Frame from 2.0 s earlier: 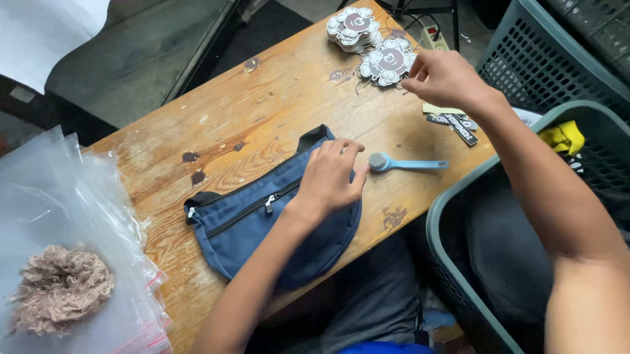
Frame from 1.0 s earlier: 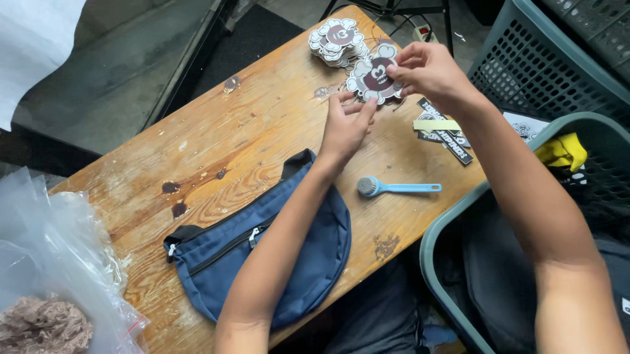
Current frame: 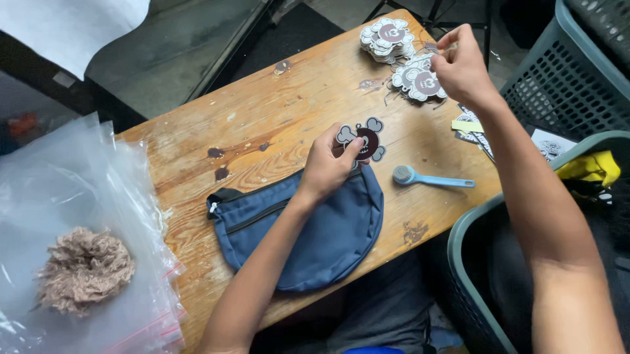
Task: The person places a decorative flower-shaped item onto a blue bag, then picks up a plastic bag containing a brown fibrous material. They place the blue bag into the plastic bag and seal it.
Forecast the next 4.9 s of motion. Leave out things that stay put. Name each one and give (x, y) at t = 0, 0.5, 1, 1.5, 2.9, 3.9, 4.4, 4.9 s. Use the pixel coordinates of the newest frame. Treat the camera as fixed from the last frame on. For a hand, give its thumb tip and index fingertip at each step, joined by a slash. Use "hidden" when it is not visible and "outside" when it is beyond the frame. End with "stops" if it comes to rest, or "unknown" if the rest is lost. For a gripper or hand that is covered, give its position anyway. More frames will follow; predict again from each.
flower-shaped brown and white tag: (362, 144) (303, 190) (279, 210) (284, 206) (289, 204) (262, 187) (264, 175) (245, 177)
thin gray tag string: (441, 50) (342, 151) (292, 195) (301, 191) (311, 192) (252, 165) (255, 152) hidden
left hand: (362, 139)/(359, 141) (298, 185)/(299, 184) (282, 207)/(283, 208) (285, 207)/(288, 207) (285, 206)/(288, 206) (233, 209)/(231, 186) (213, 208)/(209, 204) (216, 209)/(213, 204)
right hand: (440, 58)/(441, 48) (347, 159)/(342, 149) (296, 193)/(291, 188) (306, 192)/(305, 193) (318, 174)/(315, 172) (249, 156)/(250, 153) (247, 137)/(250, 137) (231, 192)/(231, 188)

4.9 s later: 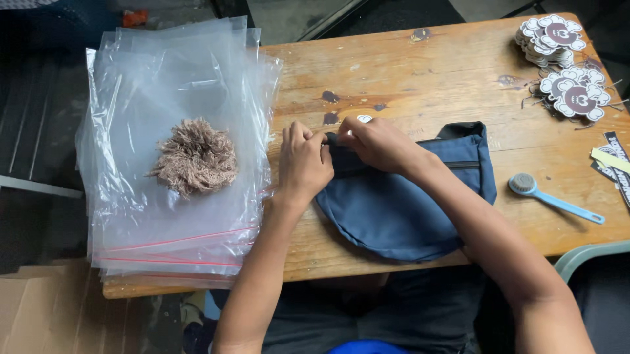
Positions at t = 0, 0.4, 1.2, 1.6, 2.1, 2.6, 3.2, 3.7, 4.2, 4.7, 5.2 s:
thin gray tag string: hidden hidden (329, 139) hidden hidden hidden hidden hidden hidden (323, 126) (329, 133)
left hand: (325, 150)/(322, 145) (324, 147)/(328, 140) (321, 143)/(327, 137) (325, 143)/(328, 139) (324, 134)/(323, 138) (325, 132)/(328, 133) (323, 130)/(325, 131) (326, 128)/(326, 130) (326, 128)/(325, 129) (316, 128)/(318, 119) (325, 143)/(324, 141)
right hand: (347, 139)/(346, 135) (342, 149)/(342, 142) (339, 146)/(340, 139) (342, 139)/(340, 133) (337, 143)/(337, 139) (341, 138)/(334, 133) (337, 138)/(335, 134) (334, 135)/(332, 133) (334, 138)/(331, 131) (336, 138)/(338, 122) (337, 138)/(341, 126)

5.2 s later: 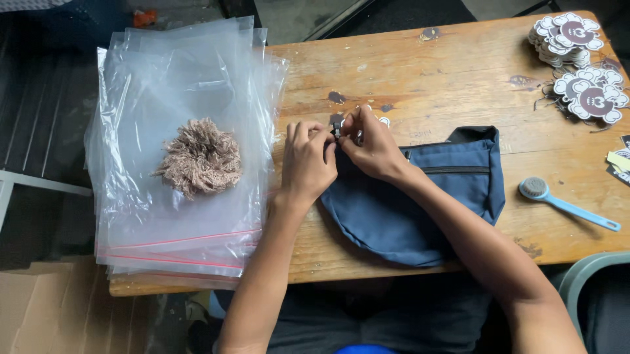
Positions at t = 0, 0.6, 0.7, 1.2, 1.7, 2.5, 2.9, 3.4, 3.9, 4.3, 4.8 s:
flower-shaped brown and white tag: (365, 125) (358, 129) (358, 131) (359, 131) (356, 133) stops
right hand: (344, 140)/(347, 127) (359, 139)/(345, 134) (362, 141)/(345, 132) (349, 146)/(345, 143) (345, 142)/(334, 140) (338, 143)/(333, 138) (337, 145)/(333, 143) (338, 146)/(336, 143) (340, 142)/(338, 138) (338, 140)/(335, 136) (341, 137)/(342, 129)

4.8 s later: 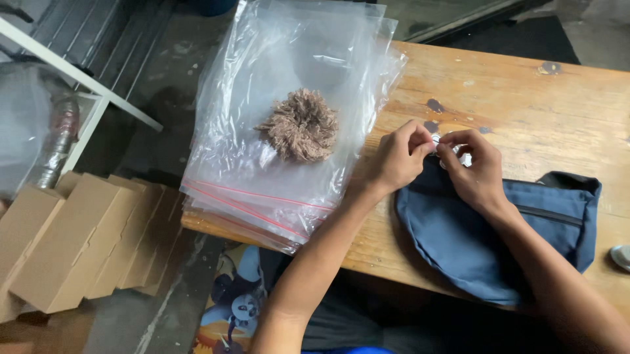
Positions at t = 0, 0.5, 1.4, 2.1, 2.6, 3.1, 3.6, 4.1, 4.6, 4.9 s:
left hand: (432, 144)/(431, 141) (430, 146)/(425, 138) (429, 147)/(424, 136) (426, 149)/(429, 143) (431, 148)/(434, 149) (430, 145)/(426, 148) (434, 141)/(432, 155) (435, 142)/(435, 148) (435, 149)/(436, 150) (433, 146)/(430, 150)
right hand: (439, 145)/(443, 139) (444, 141)/(444, 139) (435, 146)/(436, 138) (440, 154)/(441, 149) (438, 148)/(442, 147) (442, 143)/(444, 145) (439, 149)/(443, 154) (439, 149)/(437, 154) (443, 144)/(444, 159) (447, 144)/(445, 155)

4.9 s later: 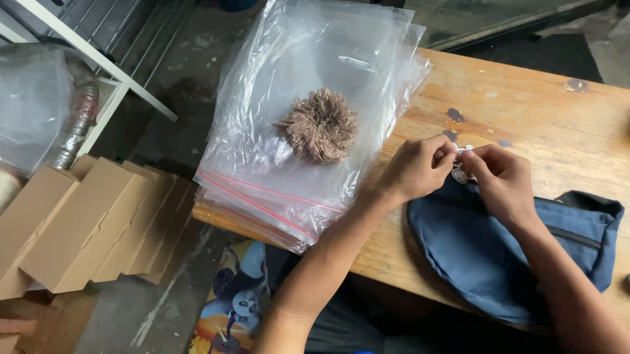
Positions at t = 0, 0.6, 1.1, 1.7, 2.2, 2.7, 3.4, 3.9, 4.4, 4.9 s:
flower-shaped brown and white tag: (467, 164) (467, 162) (472, 164) (477, 163) (480, 161) (478, 161) (474, 163) (472, 163) (468, 162) (461, 166)
left hand: (453, 156)/(450, 160) (448, 157)/(447, 166) (456, 154)/(454, 158) (462, 157)/(460, 161) (466, 157)/(466, 162) (463, 155)/(462, 161) (463, 155)/(462, 158) (459, 157)/(459, 159) (448, 150)/(446, 153) (443, 153)/(442, 153)
right hand: (467, 155)/(464, 166) (460, 158)/(454, 160) (463, 160)/(461, 162) (474, 159)/(478, 159) (473, 163)/(474, 164) (471, 165)/(471, 166) (472, 163)/(471, 157) (471, 162)/(470, 163) (481, 164)/(483, 146) (463, 172)/(473, 151)

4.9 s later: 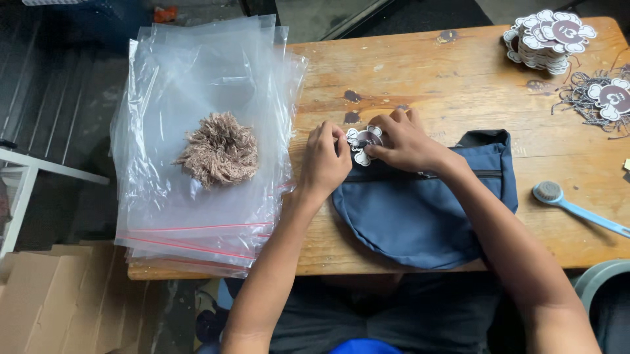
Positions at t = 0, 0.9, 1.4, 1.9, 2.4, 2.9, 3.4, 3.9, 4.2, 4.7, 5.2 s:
blue zippered bag: (424, 202) (428, 202) (426, 198) (422, 198) (425, 198) (433, 156) (422, 165) (412, 175) (425, 177) (415, 179) (416, 183)
flower-shaped brown and white tag: (367, 144) (392, 160) (392, 160) (390, 168) (386, 176) (394, 131) (378, 127) (361, 123) (354, 123) (384, 131) (385, 133)
thin gray tag string: hidden (363, 153) (363, 153) (363, 153) (363, 153) (369, 119) hidden hidden hidden hidden hidden
left hand: (342, 138)/(341, 139) (370, 169)/(346, 118) (403, 203)/(403, 159) (398, 200)/(401, 171) (399, 200)/(392, 187) (392, 131)/(399, 136) (404, 135)/(382, 134) (400, 129)/(391, 127) (351, 119)/(352, 139) (396, 134)/(411, 152) (397, 132)/(408, 157)
right hand: (367, 149)/(372, 127) (424, 157)/(439, 122) (418, 198)/(432, 153) (457, 169)/(507, 122) (470, 147)/(497, 137) (497, 145)/(532, 126) (403, 271)/(399, 243) (448, 157)/(463, 141) (478, 132)/(481, 117) (462, 130)/(466, 115) (398, 128)/(408, 123)

